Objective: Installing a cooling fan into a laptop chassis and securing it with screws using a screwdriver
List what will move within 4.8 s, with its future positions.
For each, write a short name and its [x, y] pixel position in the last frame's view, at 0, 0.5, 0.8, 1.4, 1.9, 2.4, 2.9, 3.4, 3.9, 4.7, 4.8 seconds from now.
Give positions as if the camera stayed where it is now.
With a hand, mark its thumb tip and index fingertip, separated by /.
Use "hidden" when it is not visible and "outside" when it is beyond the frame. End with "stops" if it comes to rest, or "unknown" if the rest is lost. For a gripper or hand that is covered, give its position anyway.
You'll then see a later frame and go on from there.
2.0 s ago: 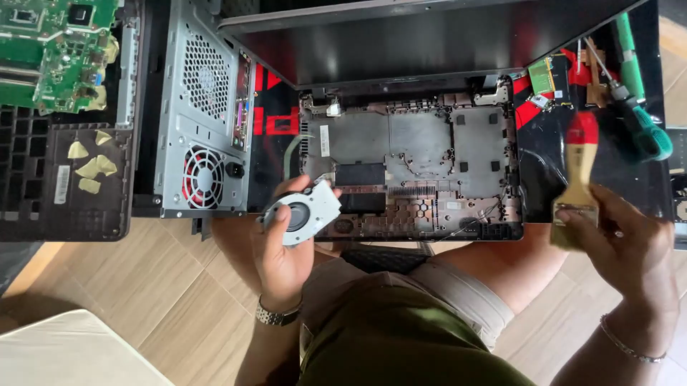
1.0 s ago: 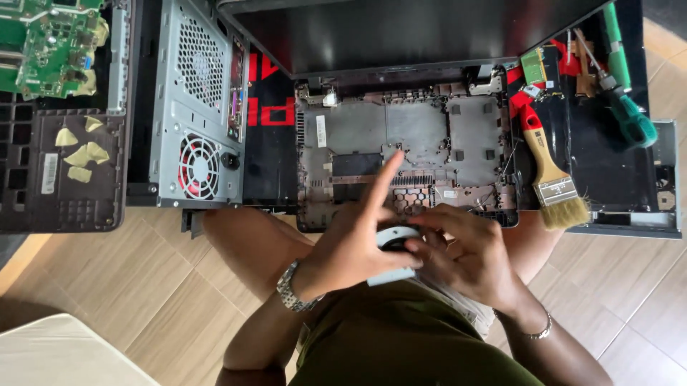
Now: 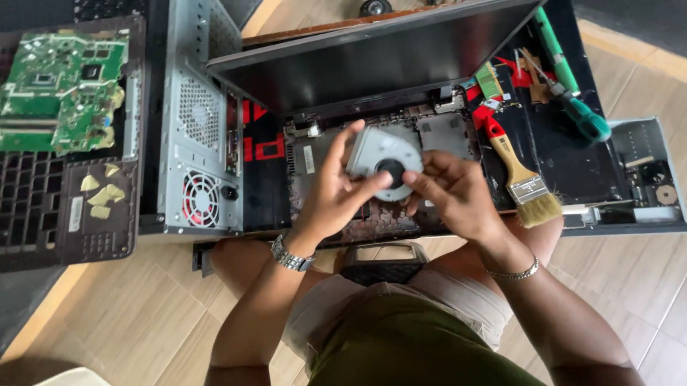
silver cooling fan: [385, 165] [390, 151] [391, 146] [390, 141] [389, 142] [387, 142] [389, 143] stops
left hand: [389, 177]/[370, 126] [344, 197]/[350, 196] [352, 193]/[337, 177] [365, 155]/[367, 124] [375, 167]/[373, 123] [374, 164]/[372, 119] [372, 163]/[373, 124] [383, 160]/[384, 119] [390, 157]/[385, 115] [390, 163]/[378, 129] [382, 183]/[368, 156]
right hand: [407, 177]/[402, 168] [407, 156]/[410, 136] [404, 144]/[412, 121] [412, 139]/[413, 122] [427, 127]/[425, 120] [444, 226]/[442, 216] [448, 229]/[439, 219] [449, 227]/[441, 222] [454, 227]/[441, 222] [449, 224]/[439, 221] [448, 224]/[439, 221]

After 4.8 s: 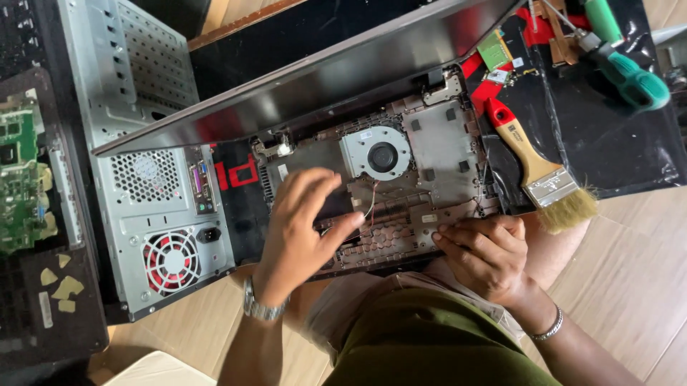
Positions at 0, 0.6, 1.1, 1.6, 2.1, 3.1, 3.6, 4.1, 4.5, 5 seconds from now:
opened ASUS laptop chassis with screen: [361, 135] [361, 135] [361, 135] [361, 135] [361, 135] [361, 135] [361, 135] [359, 137] [353, 149] [348, 145]
left hand: [362, 214]/[344, 182] [340, 260]/[332, 246] [362, 244]/[353, 222] [342, 198]/[349, 191] [327, 178]/[327, 172] [314, 218]/[307, 214] [237, 165]/[165, 154] [198, 137]/[160, 116] [183, 148]/[181, 140] [168, 101]/[191, 116]
right hand: [448, 250]/[437, 244] [442, 244]/[433, 240] [445, 248]/[431, 246] [443, 247]/[432, 245] [445, 250]/[433, 245] [428, 265]/[430, 244] [493, 267]/[496, 259] [487, 235]/[473, 259] [485, 251]/[470, 292] [480, 250]/[467, 277]

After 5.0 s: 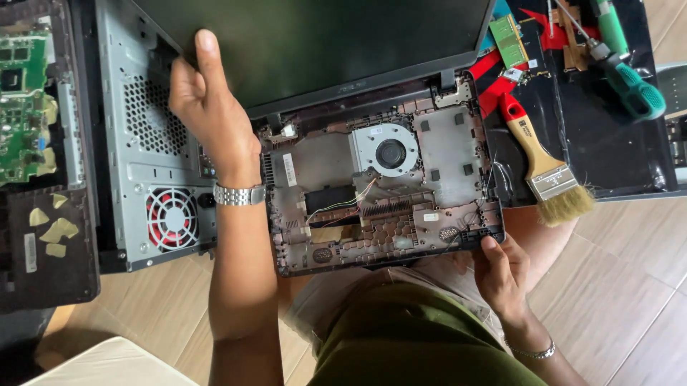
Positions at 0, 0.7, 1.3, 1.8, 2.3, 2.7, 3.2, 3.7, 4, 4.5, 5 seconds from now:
green-handled screwdriver: [611, 64] [611, 64] [611, 64] [611, 64] [611, 64] [611, 64] [611, 64] [612, 66] outside [670, 112] [637, 98]
left hand: [203, 41]/[219, 64] [201, 21]/[198, 82] [294, 103]/[264, 81] [412, 213]/[400, 153] [410, 209]/[393, 149] [412, 210]/[397, 150] [411, 211]/[403, 154] [405, 214]/[398, 164] [405, 213]/[396, 163] [411, 204]/[393, 165] [411, 166]/[394, 141]
right hand: [485, 236]/[468, 264] [484, 231]/[464, 248] [487, 234]/[468, 248] [486, 241]/[471, 249] [487, 248]/[477, 259] [484, 243]/[474, 259] [642, 121]/[684, 107] [641, 90]/[666, 78] outside outside [670, 95]/outside

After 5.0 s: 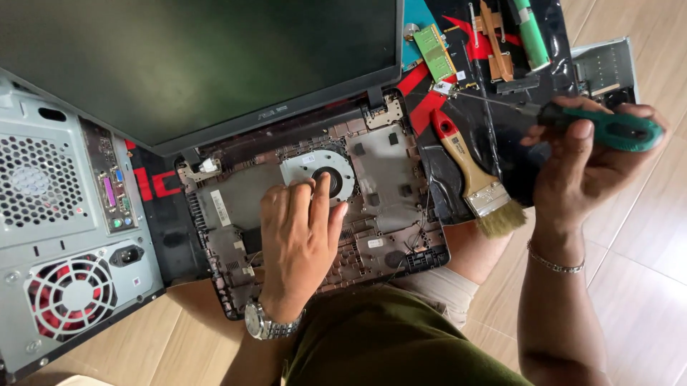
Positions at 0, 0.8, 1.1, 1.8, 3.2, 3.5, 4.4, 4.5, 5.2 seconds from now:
green-handled screwdriver: [558, 116] [553, 120] [561, 128] [459, 203] [426, 224] [427, 222] [419, 224] [428, 218] [427, 191]
left hand: [346, 201]/[325, 177] [345, 196]/[326, 174] [323, 191]/[318, 171] [336, 221]/[311, 198] [330, 219]/[318, 207] [331, 220]/[320, 209] [330, 222]/[321, 213] [332, 225]/[322, 213] [330, 227]/[327, 209]
right hand: [584, 123]/[617, 117] [581, 125]/[615, 117] [598, 133]/[619, 111] [479, 205]/[490, 183] [432, 234]/[477, 197] [433, 237]/[480, 198] [429, 231]/[471, 198] [443, 229]/[484, 199] [434, 199]/[483, 159]

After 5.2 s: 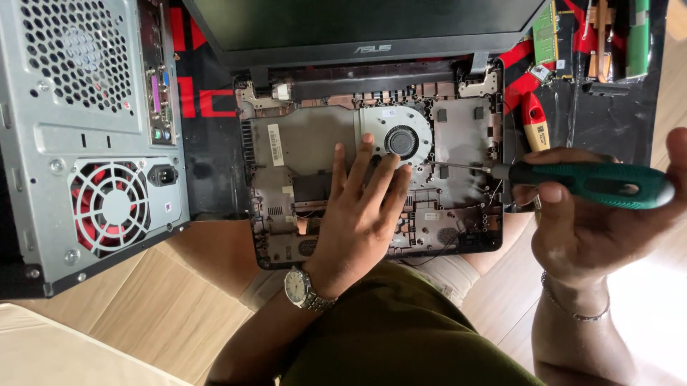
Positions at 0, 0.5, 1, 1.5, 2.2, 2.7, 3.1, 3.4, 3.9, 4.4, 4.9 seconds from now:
green-handled screwdriver: [523, 174] [514, 171] [504, 187] [487, 205] [489, 166] [454, 159] [469, 166] [452, 153] [444, 159] [438, 160] [442, 175]
left hand: [394, 192]/[406, 172] [405, 192]/[406, 170] [402, 192]/[401, 171] [396, 192]/[396, 172] [394, 192]/[396, 171] [397, 191]/[396, 170] [398, 192]/[399, 171] [405, 194]/[401, 175] [410, 196]/[400, 181] [400, 192]/[397, 186] [407, 196]/[402, 183]
right hand: [545, 182]/[669, 146] [542, 178]/[654, 146] [538, 198]/[633, 182] [525, 228]/[606, 217] [588, 194]/[664, 114] [554, 184]/[572, 119] [544, 195]/[578, 117] [564, 163]/[546, 91] [546, 153]/[535, 78] [522, 169]/[527, 105] [509, 188]/[512, 145]

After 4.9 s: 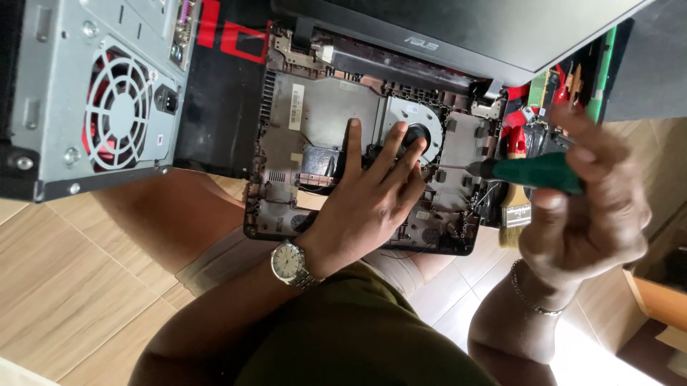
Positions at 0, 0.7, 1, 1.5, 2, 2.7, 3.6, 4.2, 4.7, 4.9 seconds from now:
green-handled screwdriver: [491, 169] [579, 197] [621, 198] [609, 188] [603, 178] [544, 227] [514, 236] [502, 237] [496, 231] [498, 231]
left hand: [414, 190]/[414, 177] [403, 189]/[414, 172] [416, 195]/[433, 141] [428, 197]/[445, 141] [430, 193]/[444, 139] [420, 180]/[429, 150] [421, 176]/[426, 177] [411, 169]/[420, 170] [411, 171]/[421, 170] [419, 172]/[421, 170]
right hand: [553, 190]/[570, 153] [617, 211]/outside [662, 207]/outside [633, 203]/[646, 207] [624, 195]/[640, 202] [562, 245]/[616, 250] [526, 270]/[579, 266] [512, 259]/[568, 248] [504, 252]/[556, 238] [508, 250]/[559, 236]

